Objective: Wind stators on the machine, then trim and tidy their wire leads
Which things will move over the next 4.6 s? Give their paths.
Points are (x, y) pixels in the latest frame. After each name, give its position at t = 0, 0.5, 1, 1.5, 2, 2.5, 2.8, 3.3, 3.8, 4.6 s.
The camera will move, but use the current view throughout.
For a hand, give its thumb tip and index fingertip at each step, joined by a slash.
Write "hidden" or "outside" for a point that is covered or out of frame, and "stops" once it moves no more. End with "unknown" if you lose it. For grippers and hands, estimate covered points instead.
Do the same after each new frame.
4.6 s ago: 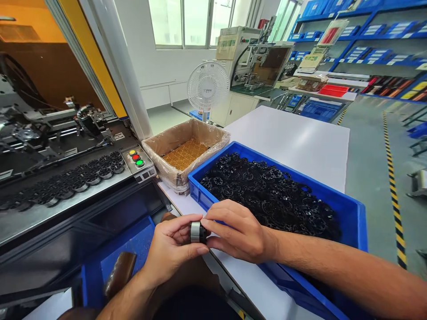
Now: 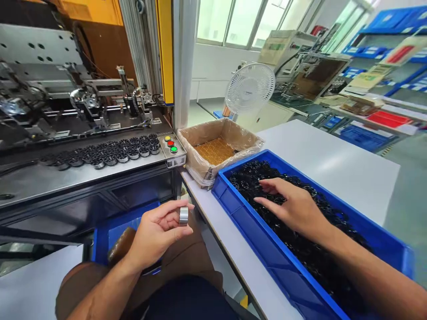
silver stator core: (183, 215) (230, 228) (229, 226) (230, 229) (217, 206) (213, 209) (222, 217) (234, 228) (232, 226) (237, 234)
black plastic end cap: hidden (240, 230) (239, 229) (239, 234) (218, 211) (218, 211) hidden hidden hidden hidden
black plastic end cap: hidden hidden hidden hidden hidden (257, 186) (247, 213) (243, 229) (241, 228) (243, 237)
left hand: (192, 228)/(188, 201) (242, 249)/(237, 214) (241, 245)/(236, 211) (242, 249)/(235, 215) (220, 211)/(218, 198) (222, 211)/(222, 199) (236, 233)/(231, 202) (246, 244)/(243, 212) (245, 243)/(242, 211) (249, 258)/(249, 220)
right hand: (254, 194)/(256, 184) (241, 233)/(240, 222) (241, 233)/(243, 222) (245, 243)/(240, 226) (263, 187)/(262, 186) (256, 186)/(257, 189) (254, 213)/(248, 210) (248, 227)/(244, 220) (247, 232)/(246, 220) (254, 248)/(241, 226)

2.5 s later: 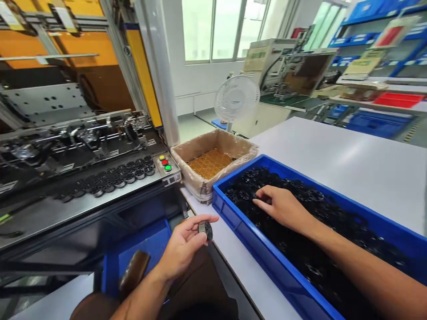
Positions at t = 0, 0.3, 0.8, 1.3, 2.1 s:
silver stator core: (203, 230) (210, 239) (223, 251) (220, 250) (224, 260)
black plastic end cap: (255, 197) (234, 234) (231, 253) (229, 252) (231, 263)
left hand: (210, 233)/(213, 218) (224, 258)/(220, 222) (238, 270)/(231, 232) (236, 268)/(229, 231) (240, 288)/(235, 242)
right hand: (253, 197)/(256, 201) (241, 233)/(235, 230) (238, 249)/(230, 242) (235, 256)/(231, 243) (240, 276)/(229, 250)

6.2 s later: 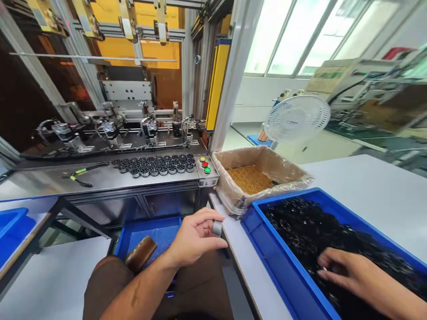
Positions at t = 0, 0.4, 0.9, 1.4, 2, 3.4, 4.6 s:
silver stator core: (218, 228) (218, 241) (226, 238) (272, 265) (270, 270) (268, 274) (243, 243)
black plastic end cap: hidden hidden hidden (299, 281) (283, 278) (281, 284) (237, 244)
left hand: (230, 249)/(224, 219) (229, 263)/(226, 227) (237, 257)/(234, 226) (288, 296)/(281, 253) (288, 301)/(278, 256) (287, 308)/(277, 259) (258, 261)/(255, 233)
right hand: (314, 266)/(324, 271) (310, 255)/(310, 258) (314, 247)/(307, 242) (302, 276)/(297, 267) (290, 286)/(290, 269) (290, 299)/(284, 273) (304, 242)/(297, 238)

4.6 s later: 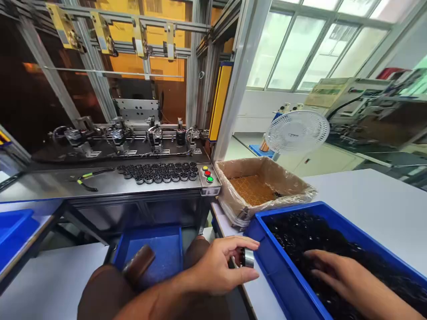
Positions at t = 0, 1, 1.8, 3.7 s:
silver stator core: (248, 258) (283, 287) (281, 291) hidden
green and black cutting pliers: (87, 179) hidden hidden (72, 175)
left hand: (264, 278)/(261, 248) outside/(297, 273) outside/(296, 278) (88, 177)/(87, 176)
right hand: (313, 260)/(305, 256) (303, 305)/(301, 286) (304, 315)/(301, 293) unknown

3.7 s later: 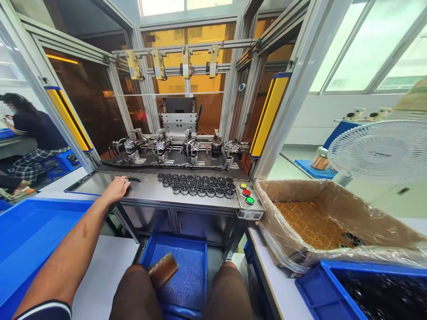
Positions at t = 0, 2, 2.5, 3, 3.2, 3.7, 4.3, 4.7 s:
silver stator core: hidden hidden (349, 222) (290, 291) outside outside outside outside
green and black cutting pliers: (127, 180) hidden hidden (142, 186) hidden hidden hidden hidden
left hand: (134, 180)/(133, 179) (349, 257)/(345, 254) (341, 222)/(351, 219) outside/(300, 283) outside/(325, 318) outside outside outside

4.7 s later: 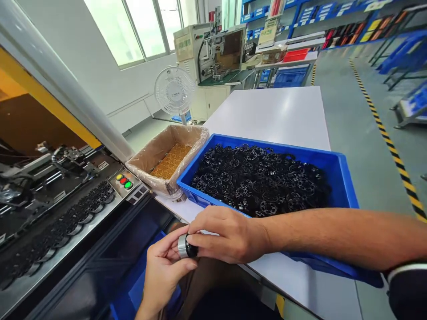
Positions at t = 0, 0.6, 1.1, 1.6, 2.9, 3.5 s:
silver stator core: (183, 246) (184, 229) (177, 237) (168, 237) (182, 250) (183, 251)
black plastic end cap: (191, 247) (189, 229) (173, 241) hidden hidden hidden
black plastic end cap: hidden hidden hidden (204, 182) (189, 249) (192, 252)
left hand: (200, 260)/(187, 226) (191, 238)/(189, 216) (187, 236)/(184, 220) (177, 242)/(173, 218) (202, 267)/(189, 227) (199, 268)/(189, 229)
right hand: (197, 251)/(190, 243) (196, 213)/(192, 205) (216, 185)/(209, 184) (204, 186)/(203, 188) (194, 256)/(187, 243) (196, 259)/(191, 245)

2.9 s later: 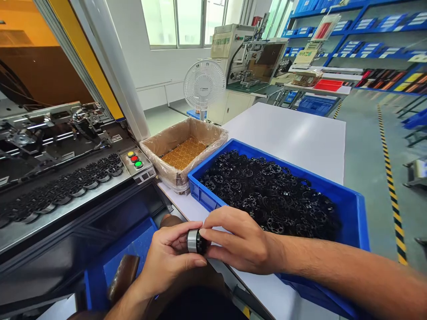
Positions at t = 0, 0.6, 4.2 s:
left hand: (211, 263)/(204, 221) (205, 262)/(200, 223) (175, 205)/(173, 188)
right hand: (208, 251)/(202, 236) (210, 254)/(202, 239) (237, 193)/(233, 195)

